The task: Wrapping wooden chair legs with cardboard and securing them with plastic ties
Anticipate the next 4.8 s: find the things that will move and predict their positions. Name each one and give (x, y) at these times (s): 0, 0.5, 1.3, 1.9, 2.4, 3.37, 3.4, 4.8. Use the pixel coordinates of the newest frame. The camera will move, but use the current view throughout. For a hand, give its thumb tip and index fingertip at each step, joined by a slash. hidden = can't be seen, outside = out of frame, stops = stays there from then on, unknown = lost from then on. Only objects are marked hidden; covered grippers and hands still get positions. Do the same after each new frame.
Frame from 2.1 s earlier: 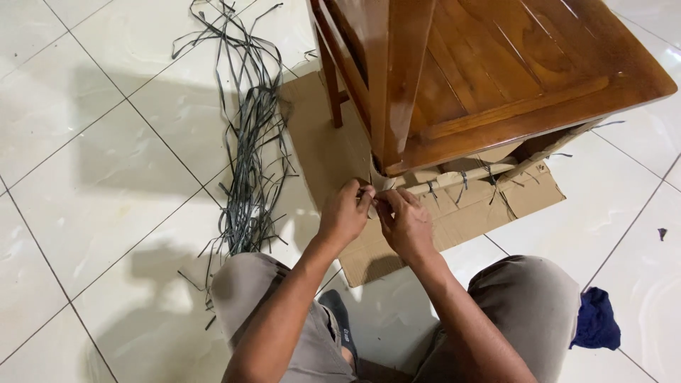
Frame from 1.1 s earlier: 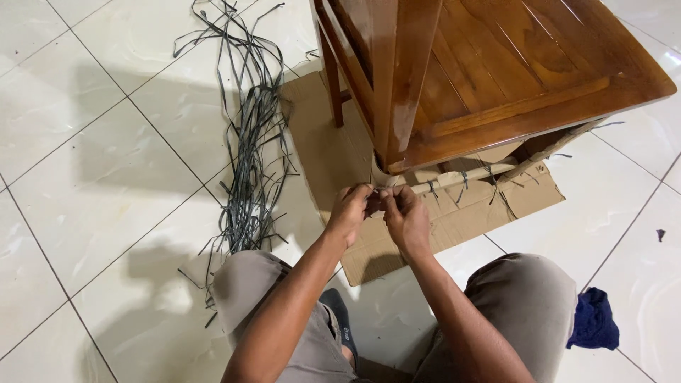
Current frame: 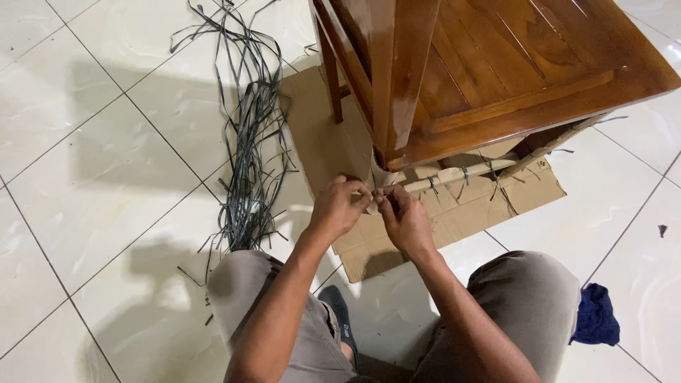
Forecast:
left hand: (367, 200)/(366, 199) (369, 181)/(364, 183) (362, 182)/(363, 185) (378, 194)/(379, 192) (377, 204)/(379, 200) (365, 182)/(367, 182) (363, 179)/(365, 182) (374, 183)/(375, 191)
right hand: (379, 202)/(378, 200) (392, 210)/(386, 199) (400, 208)/(391, 204) (392, 214)/(382, 205) (382, 191)/(385, 197) (381, 190)/(379, 190) (380, 190)/(379, 189) (385, 195)/(381, 191)

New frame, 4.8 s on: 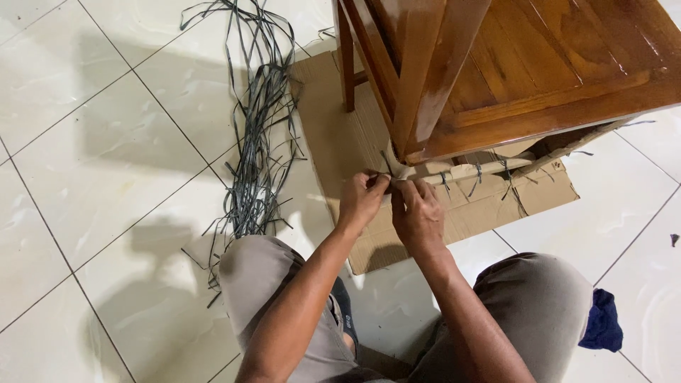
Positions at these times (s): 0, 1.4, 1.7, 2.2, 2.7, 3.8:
black plastic tie: (390, 178) (394, 182) (392, 181) (390, 180) (484, 186) (484, 186)
left hand: (387, 178)/(386, 187) (383, 172)/(382, 164) (383, 172)/(381, 163) (383, 168)/(380, 166) (376, 144)/(380, 121) (470, 152)/(477, 131)
right hand: (397, 191)/(394, 188) (399, 199)/(401, 202) (394, 204)/(397, 207) (396, 206)/(398, 213) (485, 150)/(511, 133) (616, 103)/(585, 100)

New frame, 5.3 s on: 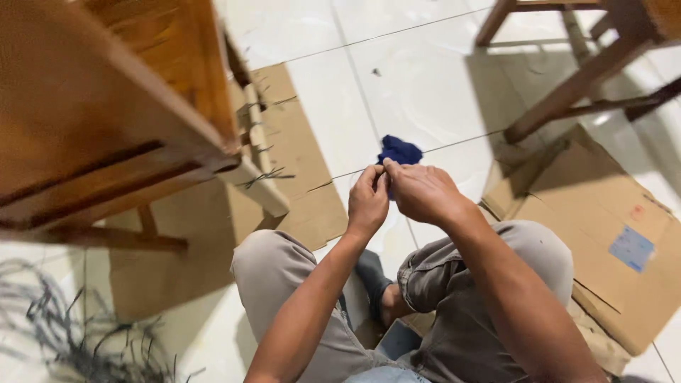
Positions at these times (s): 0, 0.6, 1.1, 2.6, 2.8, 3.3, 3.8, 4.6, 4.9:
left hand: (385, 176)/(391, 176) (383, 199)/(384, 197) (314, 236)/(312, 219) (247, 364)/(248, 357) (247, 372)/(246, 366) (252, 361)/(247, 361) outside outside (179, 370)/(168, 370)
right hand: (400, 183)/(392, 167) (396, 213)/(390, 192) (328, 228)/(320, 211) (264, 352)/(267, 340) (261, 363)/(260, 352) (259, 366)/(244, 361) (287, 360)/(272, 349) (284, 363)/(267, 341) (284, 366)/(266, 341)

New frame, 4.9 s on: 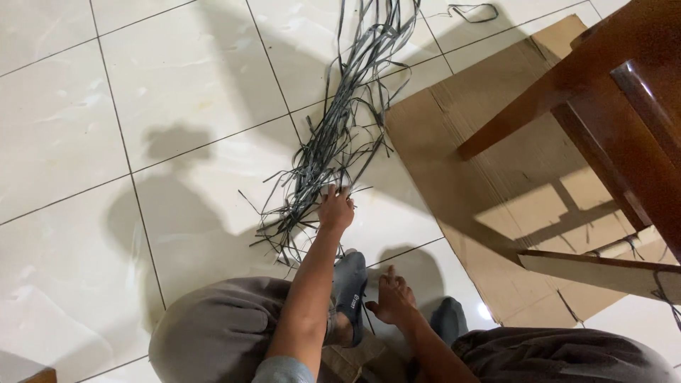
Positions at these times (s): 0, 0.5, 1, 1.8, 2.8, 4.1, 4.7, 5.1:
thin black plastic tie: hidden (347, 202) (390, 240) (496, 255) (577, 320) (635, 275) (614, 247) (578, 230)
left hand: (350, 201)/(347, 189) (341, 201)/(342, 196) (379, 249)/(384, 241) (395, 225)/(388, 214) (592, 298)/(587, 301) (590, 222)/(577, 219) (592, 211)/(585, 217) (541, 207)/(541, 210)
right hand: (368, 307)/(385, 278) (374, 302)/(385, 279) (418, 239)/(411, 236) (493, 263)/(489, 256) (572, 339)/(558, 335) (630, 291)/(621, 296) (605, 245)/(597, 248) (613, 268)/(601, 274)

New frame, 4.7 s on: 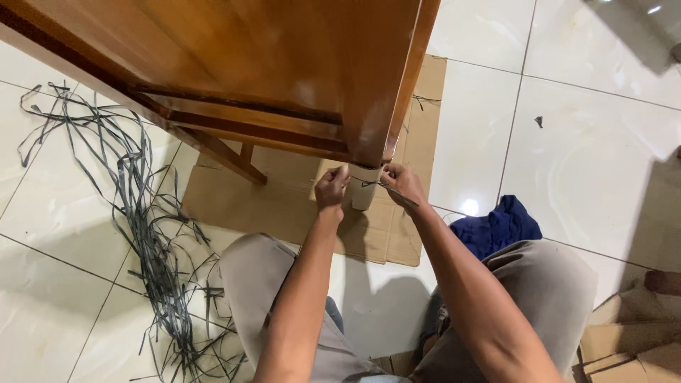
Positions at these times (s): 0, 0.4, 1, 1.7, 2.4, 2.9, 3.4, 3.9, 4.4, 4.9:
thin black plastic tie: (380, 170) (352, 180) (378, 202) (378, 214) (377, 208) (376, 205) (375, 205) (373, 202) (370, 199) (370, 197)
left hand: (345, 164)/(347, 170) (321, 187)/(322, 190) (359, 203)/(355, 205) (380, 213)/(378, 215) (379, 222)/(385, 218) (376, 218)/(377, 211) (375, 208)/(376, 210) (372, 207)/(373, 211) (368, 205)/(369, 206) (369, 197)/(363, 200)
right hand: (376, 173)/(379, 177) (391, 183)/(392, 191) (384, 208)/(382, 212) (378, 227)/(375, 228) (381, 211)/(380, 205) (383, 211)/(379, 206) (385, 215)/(379, 206) (382, 215)/(376, 205) (378, 204)/(376, 205) (377, 204)/(374, 202)

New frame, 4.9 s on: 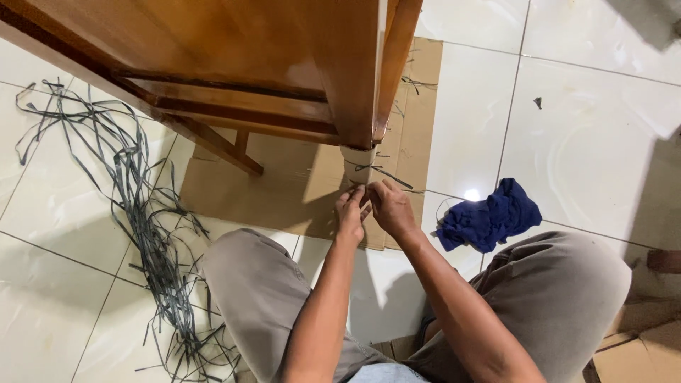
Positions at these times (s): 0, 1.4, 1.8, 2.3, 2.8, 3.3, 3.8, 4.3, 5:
left hand: (363, 186)/(357, 190) (360, 193)/(360, 193) (360, 196)/(362, 196) (360, 197)/(362, 195) (353, 192)/(352, 197) (375, 196)/(374, 193) (370, 201)/(371, 198) (367, 203)/(369, 199) (370, 185)/(370, 188)
right hand: (370, 192)/(368, 191) (382, 183)/(381, 185) (381, 174)/(384, 175) (383, 176)/(387, 178) (383, 185)/(387, 187) (374, 206)/(374, 203) (375, 190)/(376, 190) stops

